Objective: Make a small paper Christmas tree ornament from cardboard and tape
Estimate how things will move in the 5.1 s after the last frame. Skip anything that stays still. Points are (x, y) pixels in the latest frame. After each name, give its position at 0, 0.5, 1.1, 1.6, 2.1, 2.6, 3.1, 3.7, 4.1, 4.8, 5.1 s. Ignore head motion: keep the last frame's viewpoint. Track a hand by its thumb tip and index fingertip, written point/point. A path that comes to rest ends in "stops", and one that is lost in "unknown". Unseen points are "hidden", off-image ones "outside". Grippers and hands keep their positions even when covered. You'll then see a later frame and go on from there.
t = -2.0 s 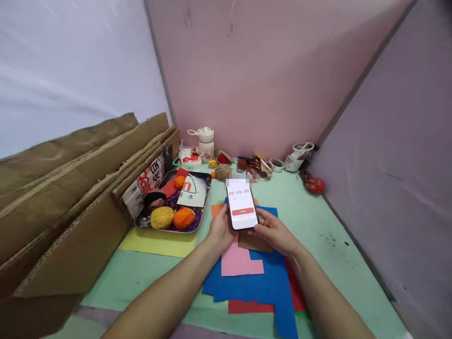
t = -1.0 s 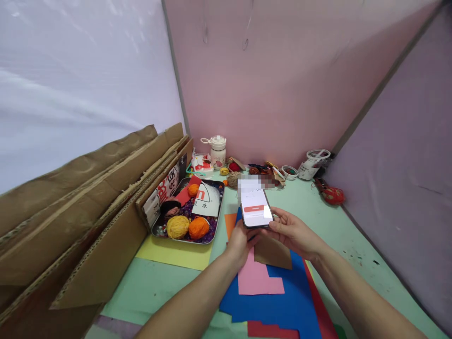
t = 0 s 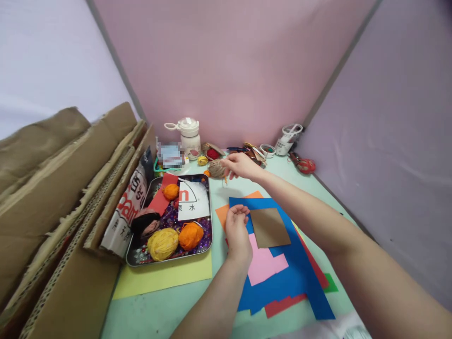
small brown cardboard piece: (269, 227) (269, 226) (259, 215) (255, 211) (254, 209) (257, 197) (243, 197) stops
red-handled scissors: (252, 162) (252, 162) (252, 162) (246, 163) (288, 184) (302, 199) (288, 216) (288, 223) stops
left hand: (245, 212)/(243, 208) (253, 214)/(250, 207) (264, 213)/(258, 207) (257, 210)/(253, 204) (257, 210)/(253, 204) (258, 197)/(254, 190) (239, 196)/(236, 187) stops
right hand: (219, 160)/(224, 168) (280, 231)/(274, 204) (262, 185)/(259, 189) (246, 162)/(249, 158) (282, 189)/(279, 190) (293, 201)/(285, 206) (283, 217)/(284, 226) (283, 227)/(281, 235) (281, 227)/(280, 236) (282, 223)/(279, 237) (282, 221)/(280, 238)

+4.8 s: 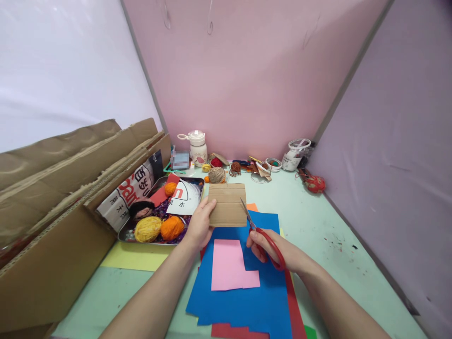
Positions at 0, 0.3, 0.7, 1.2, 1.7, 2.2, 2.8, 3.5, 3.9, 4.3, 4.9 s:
small brown cardboard piece: (227, 205) (227, 205) (227, 206) (226, 206) (226, 207) (227, 211) (229, 214) (228, 215) (226, 219) (229, 223) (228, 223)
left hand: (218, 200)/(220, 191) (217, 200)/(219, 191) (217, 200)/(219, 193) (217, 201)/(220, 196) (220, 202)/(222, 198) (225, 206)/(225, 207) (228, 209)/(227, 211) (226, 207)/(227, 210) (226, 208)/(228, 210) (230, 212)/(230, 214) (229, 211)/(230, 213)
right hand: (251, 232)/(251, 249) (252, 230)/(252, 250) (251, 231)/(253, 252) (250, 231)/(258, 252) (250, 231)/(262, 253) (247, 234)/(254, 253) (248, 233)/(255, 255) (247, 233)/(258, 255) (246, 238)/(253, 257) (247, 235)/(254, 259) (246, 236)/(257, 259)

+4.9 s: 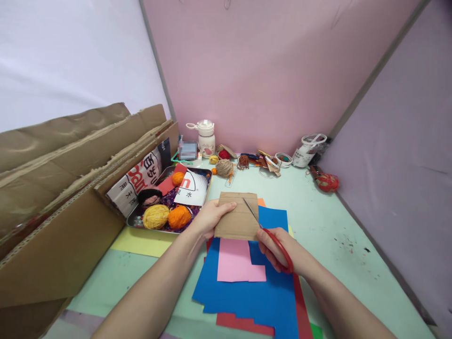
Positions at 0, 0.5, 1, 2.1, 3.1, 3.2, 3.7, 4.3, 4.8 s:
small brown cardboard piece: (237, 216) (236, 217) (242, 229) (242, 228) (244, 235) (244, 235) (248, 233) (238, 223) (246, 237)
red-handled scissors: (267, 236) (267, 237) (268, 239) (267, 238) (284, 213) (287, 213) (280, 222) (289, 214) (326, 200)
triangular cardboard scrap: hidden hidden hidden hidden (285, 193) (286, 194) (261, 201) (250, 203) (289, 206)
left hand: (238, 204)/(239, 206) (237, 202)/(238, 205) (244, 210)/(245, 211) (244, 209)/(244, 211) (249, 214)/(248, 216) (250, 215)/(249, 217) (246, 210)/(251, 212) (241, 205)/(243, 208) (251, 216)/(250, 219)
right hand: (255, 230)/(265, 254) (255, 230)/(267, 254) (255, 236)/(265, 255) (253, 233)/(263, 251) (281, 204)/(267, 219) (290, 199)/(268, 216) (277, 228)/(266, 236) (273, 222)/(270, 223) (301, 201)/(308, 198)

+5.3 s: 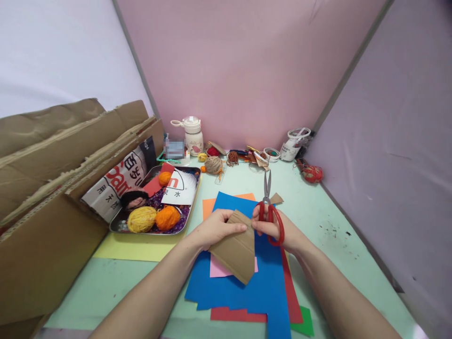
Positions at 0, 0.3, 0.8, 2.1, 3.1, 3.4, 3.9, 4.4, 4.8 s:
small brown cardboard piece: (235, 247) (250, 201) (228, 186) (224, 187) (224, 187) (223, 188) (222, 187) (220, 189) (226, 194)
red-handled scissors: (268, 211) (291, 199) (269, 214) (256, 231) stops
left hand: (248, 227)/(248, 227) (225, 193)/(237, 199) (231, 198)/(233, 193) (224, 195)/(226, 190) (215, 190)/(222, 185) (226, 195)/(225, 187) (224, 195)/(226, 190) (225, 195)/(222, 188) (231, 200)/(231, 195)
right hand: (252, 225)/(255, 220) (269, 201)/(275, 201) (257, 209)/(256, 216) (247, 228)/(250, 247) (247, 223)/(248, 244) (246, 224)/(248, 245) (244, 226)/(251, 246) (244, 229)/(251, 249) (247, 226)/(249, 248)

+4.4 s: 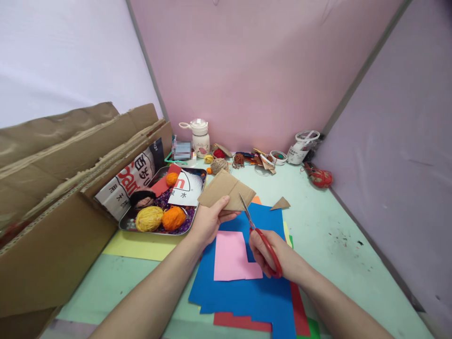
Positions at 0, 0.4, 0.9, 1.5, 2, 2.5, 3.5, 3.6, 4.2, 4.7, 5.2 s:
small brown cardboard piece: (226, 191) (232, 196) (231, 196) (231, 198) (233, 212) (232, 213) (234, 222) (235, 222) (234, 221) (235, 227) (234, 227)
left hand: (231, 198)/(228, 190) (237, 203)/(237, 198) (236, 202)/(237, 197) (214, 187)/(225, 191) (231, 209)/(233, 209) (232, 209)/(233, 210) (238, 215)/(239, 214) (237, 215)/(239, 214) (236, 211)/(238, 213) (239, 217)/(241, 219) (239, 216)/(242, 218)
right hand: (250, 233)/(256, 254) (252, 230)/(254, 253) (252, 230)/(255, 253) (250, 233)/(260, 251) (248, 236)/(257, 258) (248, 235)/(260, 258) (247, 242)/(264, 265) (248, 241)/(264, 266) (248, 239)/(262, 259) (248, 238)/(265, 274) (249, 235)/(260, 268)

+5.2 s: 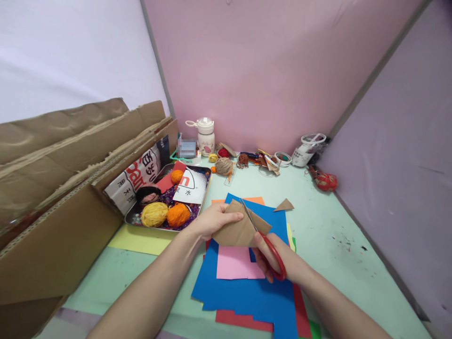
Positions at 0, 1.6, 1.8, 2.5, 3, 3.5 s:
small brown cardboard piece: (239, 226) (253, 212) (251, 214) (252, 210) (253, 209) (257, 209)
red-handled scissors: (263, 240) (285, 214) (284, 215) (283, 211) (284, 210) (287, 208)
right hand: (254, 234)/(263, 267) (266, 213)/(271, 224) (264, 214)/(270, 224) (267, 213)/(272, 221) (267, 211)/(272, 220) (271, 211)/(274, 219)

